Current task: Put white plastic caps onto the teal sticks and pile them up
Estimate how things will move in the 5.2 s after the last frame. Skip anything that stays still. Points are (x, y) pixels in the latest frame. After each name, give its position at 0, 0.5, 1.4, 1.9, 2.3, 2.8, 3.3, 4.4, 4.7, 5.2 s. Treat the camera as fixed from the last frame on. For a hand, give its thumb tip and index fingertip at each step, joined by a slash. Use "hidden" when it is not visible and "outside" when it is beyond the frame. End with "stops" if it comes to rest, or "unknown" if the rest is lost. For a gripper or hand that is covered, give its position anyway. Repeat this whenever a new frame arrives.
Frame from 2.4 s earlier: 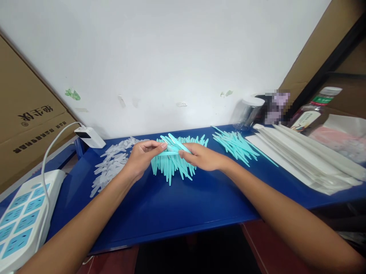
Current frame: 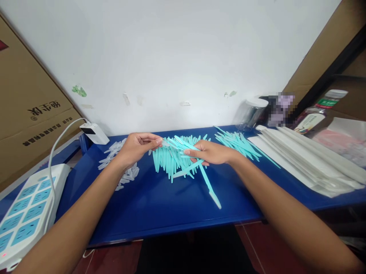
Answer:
bunch of teal sticks: (184, 148) (184, 147) (185, 146) (186, 141) (190, 138) (188, 140) (185, 146) (183, 151) stops
white plastic cap: (165, 142) (169, 145) (172, 147) hidden hidden hidden hidden hidden hidden hidden
white plastic cap: hidden hidden hidden hidden hidden (148, 151) (159, 138) (169, 147) stops
left hand: (162, 141)/(162, 141) (167, 146)/(164, 144) (170, 147)/(167, 146) (155, 145)/(153, 146) (149, 149)/(145, 148) (150, 152)/(144, 155) (157, 138)/(157, 137) (168, 148)/(165, 144) (168, 146)/(166, 144) (151, 145)/(151, 142)
right hand: (184, 153)/(196, 163) (185, 157)/(197, 164) (184, 156)/(196, 162) (185, 148)/(197, 158) (187, 142)/(199, 152) (186, 145)/(198, 154) (185, 153)/(197, 161) (182, 158)/(196, 164) stops

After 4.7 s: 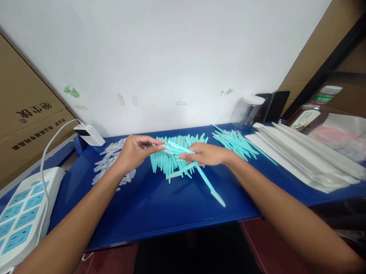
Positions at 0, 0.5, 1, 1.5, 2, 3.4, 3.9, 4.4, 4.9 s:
bunch of teal sticks: (180, 151) (179, 151) (179, 151) (178, 151) (178, 152) (177, 151) (181, 145) stops
white plastic cap: hidden hidden hidden (157, 140) (162, 142) (162, 148) hidden hidden hidden
left hand: (164, 146)/(163, 144) (148, 146)/(148, 142) (142, 148)/(146, 144) (155, 137)/(152, 137) (161, 144)/(157, 141) (153, 131)/(156, 129) (140, 142)/(137, 144) (143, 147)/(140, 146) (144, 151)/(141, 152)
right hand: (179, 158)/(193, 164) (181, 160)/(195, 165) (180, 162)/(195, 166) (180, 160)/(193, 166) (179, 161)/(194, 166) (176, 161)/(191, 167) (179, 151)/(203, 154) stops

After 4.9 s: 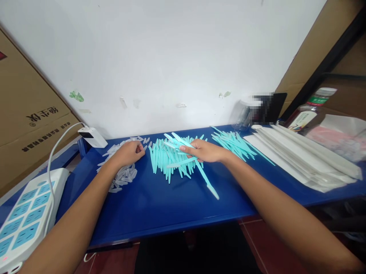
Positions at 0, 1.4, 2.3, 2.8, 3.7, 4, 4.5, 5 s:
white plastic cap: (143, 148) (169, 151) (176, 154) (176, 154) (181, 153) hidden hidden hidden
white plastic cap: hidden hidden hidden hidden hidden hidden (137, 148) (166, 146)
left hand: (145, 152)/(142, 153) (169, 150)/(168, 151) (175, 154)/(176, 154) (176, 154)/(174, 159) (137, 152)/(132, 153) (135, 153)/(132, 152) (138, 151)/(136, 152) (166, 149)/(166, 146)
right hand: (179, 150)/(201, 153) (179, 147)/(197, 153) (177, 148)/(196, 157) (176, 147)/(192, 157) (181, 143)/(193, 150) stops

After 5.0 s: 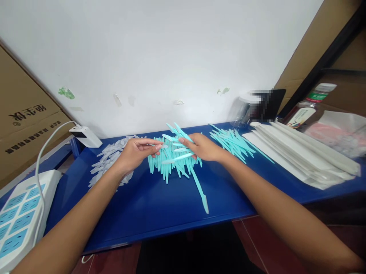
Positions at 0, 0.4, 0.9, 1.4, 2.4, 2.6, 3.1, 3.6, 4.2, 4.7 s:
bunch of teal sticks: (180, 141) (179, 143) (179, 144) (175, 147) (178, 148) stops
white plastic cap: (163, 145) (168, 147) (171, 148) hidden hidden hidden hidden hidden hidden hidden
white plastic cap: hidden hidden hidden hidden hidden hidden hidden hidden (135, 144) (152, 144)
left hand: (163, 148)/(162, 145) (167, 149)/(164, 146) (169, 151)/(166, 148) (176, 158)/(174, 157) (145, 138)/(142, 142) (134, 140)/(131, 142) (139, 143)/(147, 138) (141, 145)/(143, 145) (142, 145)/(141, 145) (155, 144)/(157, 144)
right hand: (179, 140)/(191, 150) (179, 142)/(191, 151) (178, 144)/(190, 152) (173, 147)/(185, 153) (175, 148)/(193, 152) (176, 148)/(194, 153) (176, 146)/(193, 152) (176, 146)/(193, 152) (177, 147)/(193, 154) (177, 148)/(177, 163)

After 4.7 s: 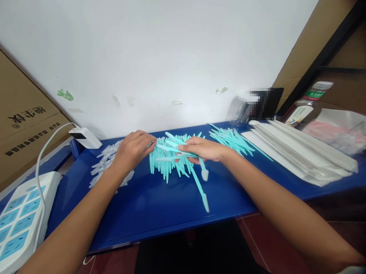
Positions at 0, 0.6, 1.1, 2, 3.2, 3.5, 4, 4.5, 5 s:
bunch of teal sticks: (178, 148) (182, 153) (185, 164) (186, 172) (184, 170) (181, 156) (190, 124) (210, 114) (210, 120)
white plastic cap: (152, 144) (164, 146) (163, 167) (165, 179) (170, 171) (172, 156) hidden hidden hidden
left hand: (155, 144)/(157, 144) (163, 152)/(161, 153) (160, 173)/(161, 174) (159, 186)/(162, 189) (166, 175)/(167, 176) (167, 155)/(168, 158) (155, 136)/(158, 139) (168, 149)/(167, 151) (167, 148)/(165, 150)
right hand: (176, 147)/(177, 162) (181, 154)/(190, 164) (185, 169)/(197, 168) (188, 176)/(204, 173) (184, 174)/(200, 173) (181, 160)/(195, 163) (190, 120)/(189, 135) (198, 113)/(207, 127) (200, 117)/(205, 128)

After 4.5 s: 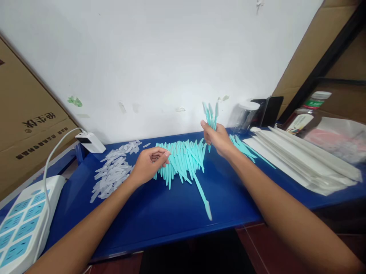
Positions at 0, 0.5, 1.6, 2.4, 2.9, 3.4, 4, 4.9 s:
bunch of teal sticks: (212, 122) (212, 128) (231, 144) hidden hidden hidden hidden hidden
single teal stick: (203, 196) (203, 196) (203, 196) (206, 200) (199, 207) hidden hidden hidden
white plastic cap: (209, 211) (209, 211) (209, 211) (208, 213) (195, 217) hidden hidden hidden
left hand: (171, 155)/(169, 157) (170, 154)/(167, 156) (165, 153)/(163, 153) (157, 148)/(156, 150) (156, 149)/(155, 149) (156, 154)/(148, 160) (162, 160)/(151, 167) (148, 150)/(142, 155)

